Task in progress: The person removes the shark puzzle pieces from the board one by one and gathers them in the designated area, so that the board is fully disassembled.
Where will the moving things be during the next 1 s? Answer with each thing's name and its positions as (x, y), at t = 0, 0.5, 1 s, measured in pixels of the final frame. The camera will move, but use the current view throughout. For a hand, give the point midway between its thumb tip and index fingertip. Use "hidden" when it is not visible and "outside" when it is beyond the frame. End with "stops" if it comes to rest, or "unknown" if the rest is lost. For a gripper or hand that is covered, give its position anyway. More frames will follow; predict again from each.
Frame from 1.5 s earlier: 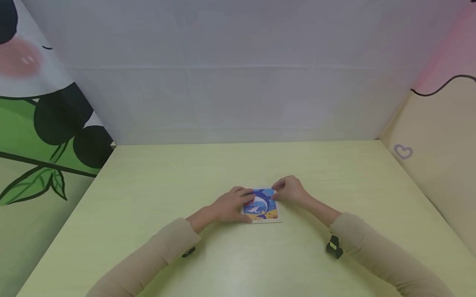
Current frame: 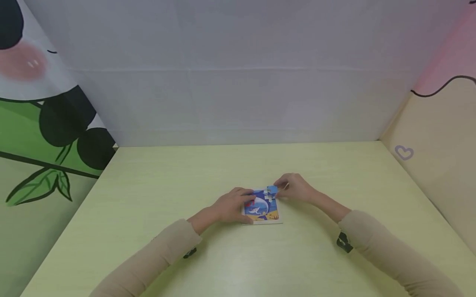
light blue corner puzzle piece: (272, 191) (292, 183) (297, 184)
right hand: (268, 191) (288, 183) (292, 183)

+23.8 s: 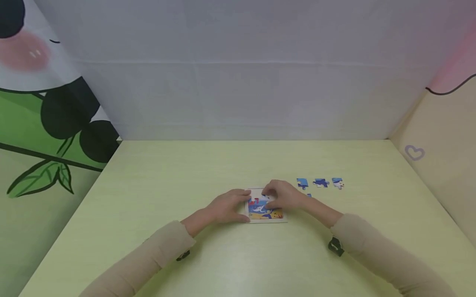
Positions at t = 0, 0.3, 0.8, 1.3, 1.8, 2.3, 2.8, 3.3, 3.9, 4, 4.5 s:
blue and white shark-belly center puzzle piece: hidden (265, 202) (265, 202) (266, 201) (265, 202) (266, 202) (280, 201) (302, 197) (327, 199) stops

